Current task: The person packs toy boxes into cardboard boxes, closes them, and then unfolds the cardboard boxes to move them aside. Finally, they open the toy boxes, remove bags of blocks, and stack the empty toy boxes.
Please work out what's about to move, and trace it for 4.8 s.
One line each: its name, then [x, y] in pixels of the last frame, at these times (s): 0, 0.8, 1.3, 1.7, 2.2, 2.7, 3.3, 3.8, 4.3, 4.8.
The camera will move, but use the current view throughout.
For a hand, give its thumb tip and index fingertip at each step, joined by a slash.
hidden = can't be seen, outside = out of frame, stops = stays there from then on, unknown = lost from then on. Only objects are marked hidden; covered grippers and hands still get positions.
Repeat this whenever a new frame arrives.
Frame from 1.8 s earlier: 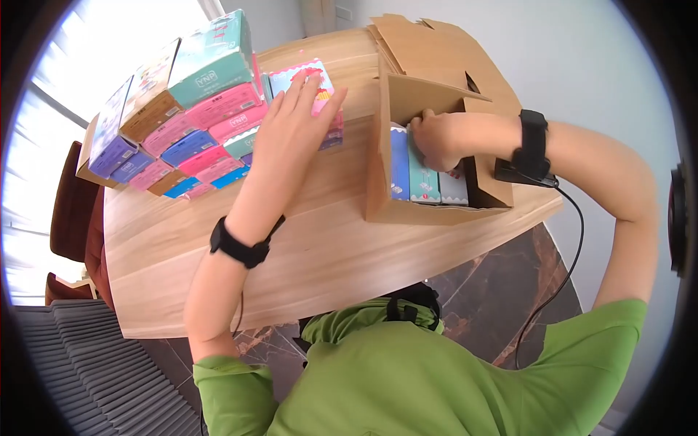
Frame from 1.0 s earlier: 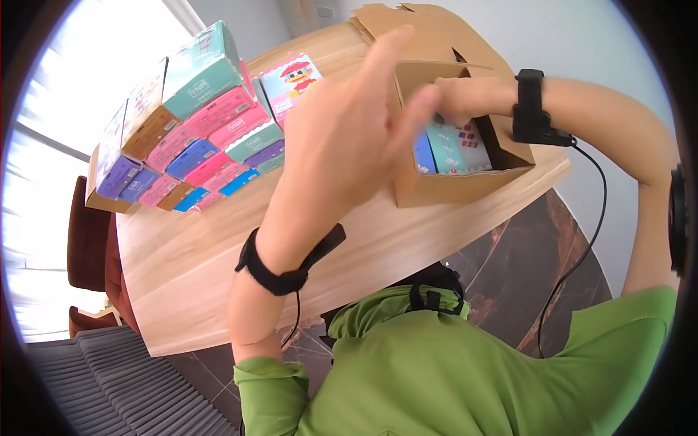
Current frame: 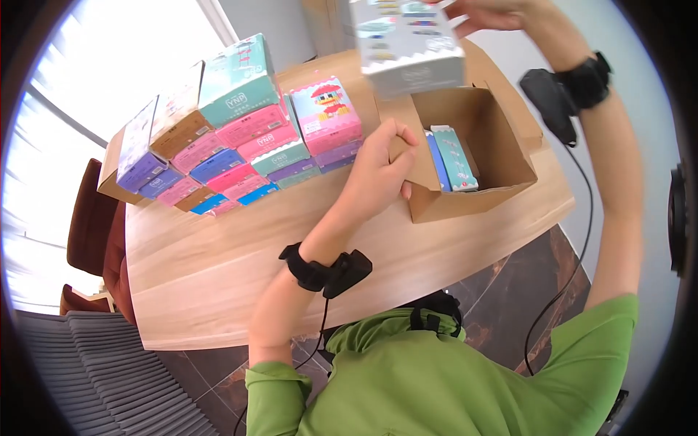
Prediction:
grey toy box: [408, 44] [316, 102] [326, 131] stops
teal toy box: [455, 159] [455, 159] [462, 168] [464, 170] [460, 74] [305, 78] [316, 102] stops
blue Doraemon toy box: [437, 161] [437, 161] [437, 161] [437, 161] [437, 161] [437, 161] [443, 172] [460, 154] [326, 25] [302, 67]
right hand: [411, 2]/outside [327, 81]/[330, 75] [458, 144]/[475, 144] [442, 157]/[432, 134] [472, 42]/[454, 30] [317, 46]/[313, 50] [431, 158]/[422, 131] [446, 136]/[427, 118] outside/[328, 5] [302, 22]/[316, 20]

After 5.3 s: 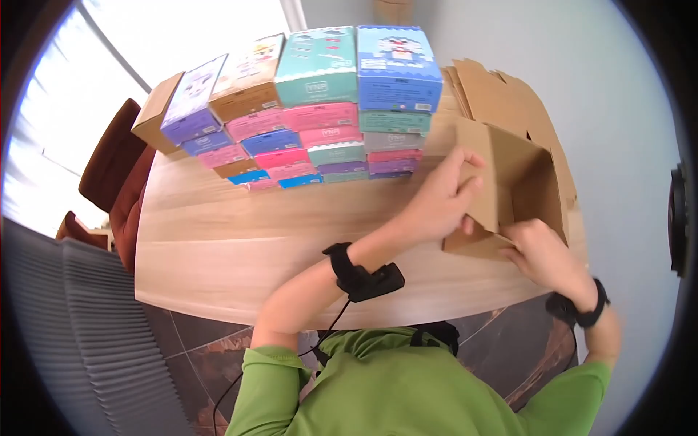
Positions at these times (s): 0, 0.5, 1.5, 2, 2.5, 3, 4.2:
brown cardboard box: [507, 191] [596, 190] [589, 270] [568, 266] [554, 250] [563, 232] [509, 125]
left hand: [480, 181]/[482, 170] [533, 206]/[522, 108] [591, 305]/[627, 201] [564, 226]/[575, 181] [566, 150]/[558, 120] [578, 184]/[566, 134] [486, 125]/[458, 102]
right hand: [509, 258]/[510, 237] [601, 288]/[611, 256] unknown

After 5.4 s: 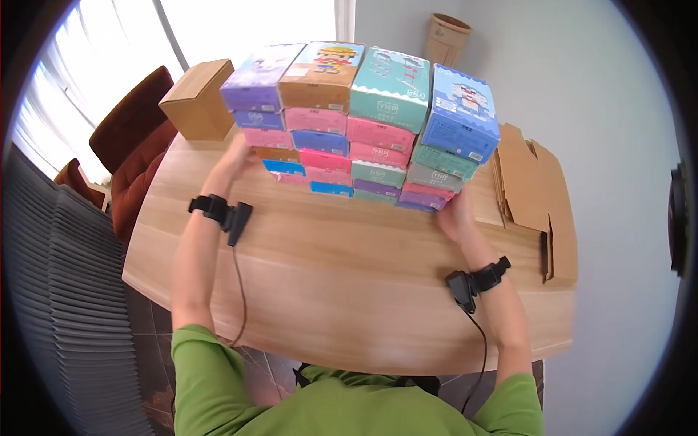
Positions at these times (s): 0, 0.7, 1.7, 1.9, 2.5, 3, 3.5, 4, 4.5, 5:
brown cardboard box: [200, 100] [206, 88] [474, 299] [481, 297] [484, 317] [467, 308] [431, 286] [447, 289] [422, 284] [419, 283]
pink Hello Kitty toy box: hidden hidden hidden hidden [465, 284] [440, 269] [605, 204] [471, 189] [465, 185] [467, 199]
left hand: [257, 122]/[271, 130] [205, 101]/[197, 99] [401, 318]/[401, 324] [393, 279]/[386, 281] [419, 296]/[456, 241] [389, 269]/[397, 221] [333, 294]/[334, 238] [362, 276]/[353, 201] [336, 277]/[331, 217] [329, 276]/[330, 221]
right hand: [458, 172]/[437, 166] [503, 221]/[486, 221] [505, 303]/[499, 299] [508, 303]/[504, 299] [477, 298]/[479, 277] [469, 293]/[468, 236] [603, 229]/[626, 163] [493, 178]/[476, 153] [457, 208]/[460, 166] [451, 202]/[455, 155]

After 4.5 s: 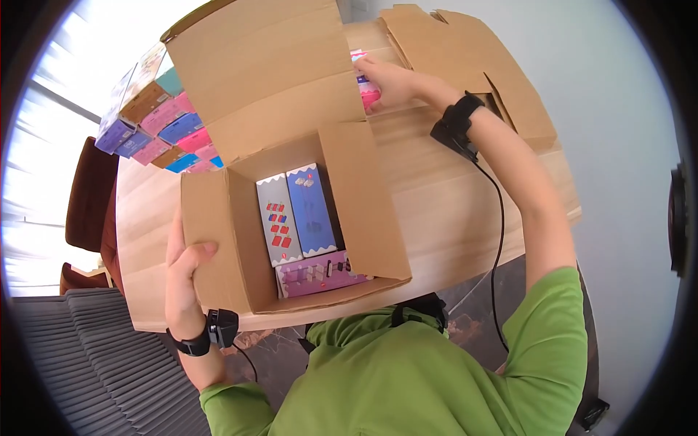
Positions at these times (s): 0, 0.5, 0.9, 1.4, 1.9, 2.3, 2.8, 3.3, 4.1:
pink Hello Kitty toy box: [366, 83] [379, 97] [384, 96] [364, 95] [359, 94] [360, 94] [363, 101] stops
right hand: [369, 110]/[352, 67] [360, 108]/[349, 60] [334, 80]/[344, 73] [341, 75]/[347, 70] [348, 62]/[350, 64] [355, 61]/[357, 63] [333, 76]/[334, 69] [339, 68]/[343, 66] [350, 63]/[347, 67]

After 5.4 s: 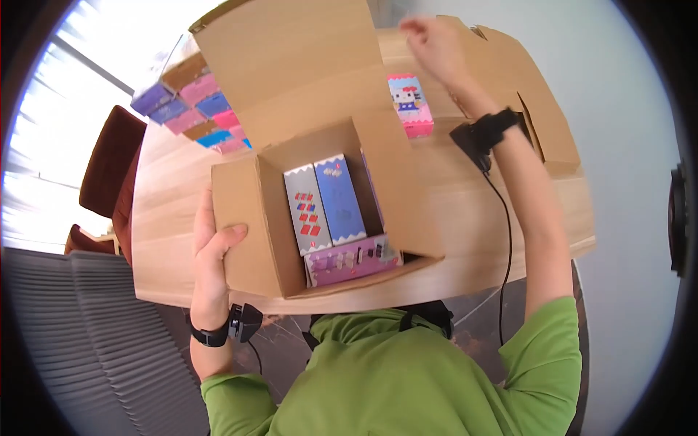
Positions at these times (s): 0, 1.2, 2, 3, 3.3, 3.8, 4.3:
brown cardboard box: [325, 202] [352, 214] [336, 225] [343, 220] [345, 225] [346, 215] [348, 216]
blue toy box with purple rabbit: [371, 185] [342, 174] [345, 134] [399, 87] [399, 80] stops
purple Kuromi toy box: [352, 259] [352, 259] [352, 259] [352, 259] [352, 259] [352, 259] [390, 260]
left hand: [235, 228]/[224, 179] [370, 298]/[349, 290] [349, 283]/[341, 284] [343, 294]/[327, 300] [344, 292]/[332, 299] [328, 289]/[308, 274] [326, 282]/[306, 273]
right hand: [408, 30]/[403, 23] [385, 197]/[333, 164] [393, 161]/[358, 38] [410, 127]/[398, 73] [418, 90]/[411, 49] [403, 215]/[395, 201] [407, 248]/[404, 211]

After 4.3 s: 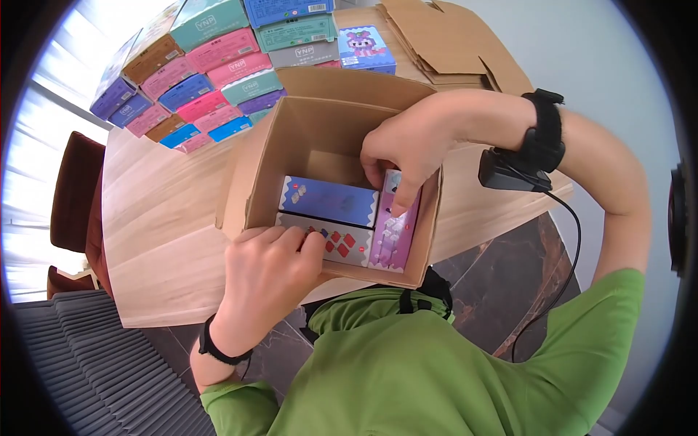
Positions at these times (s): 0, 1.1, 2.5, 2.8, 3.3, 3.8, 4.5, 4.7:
brown cardboard box: [338, 187] [337, 181] [344, 158] [342, 156] [340, 159] [343, 157] [342, 160] [337, 163]
purple Kuromi toy box: [395, 223] [401, 228] [449, 131] [444, 137] [452, 153] [413, 24] [372, 38] [372, 38]
left hand: [325, 264]/[304, 257] [329, 263]/[304, 252] [330, 247]/[304, 236] [330, 246]/[304, 237] [324, 254]/[307, 235] [332, 250]/[308, 236] [325, 252]/[310, 236] [330, 248]/[314, 235]
right hand: [405, 212]/[392, 178] [402, 234]/[416, 174] [421, 86]/[441, 99] [440, 124]/[420, 85] [484, 173]/[441, 126] [397, 28]/[409, 8] [381, 38]/[387, 23] [385, 149]/[386, 143]

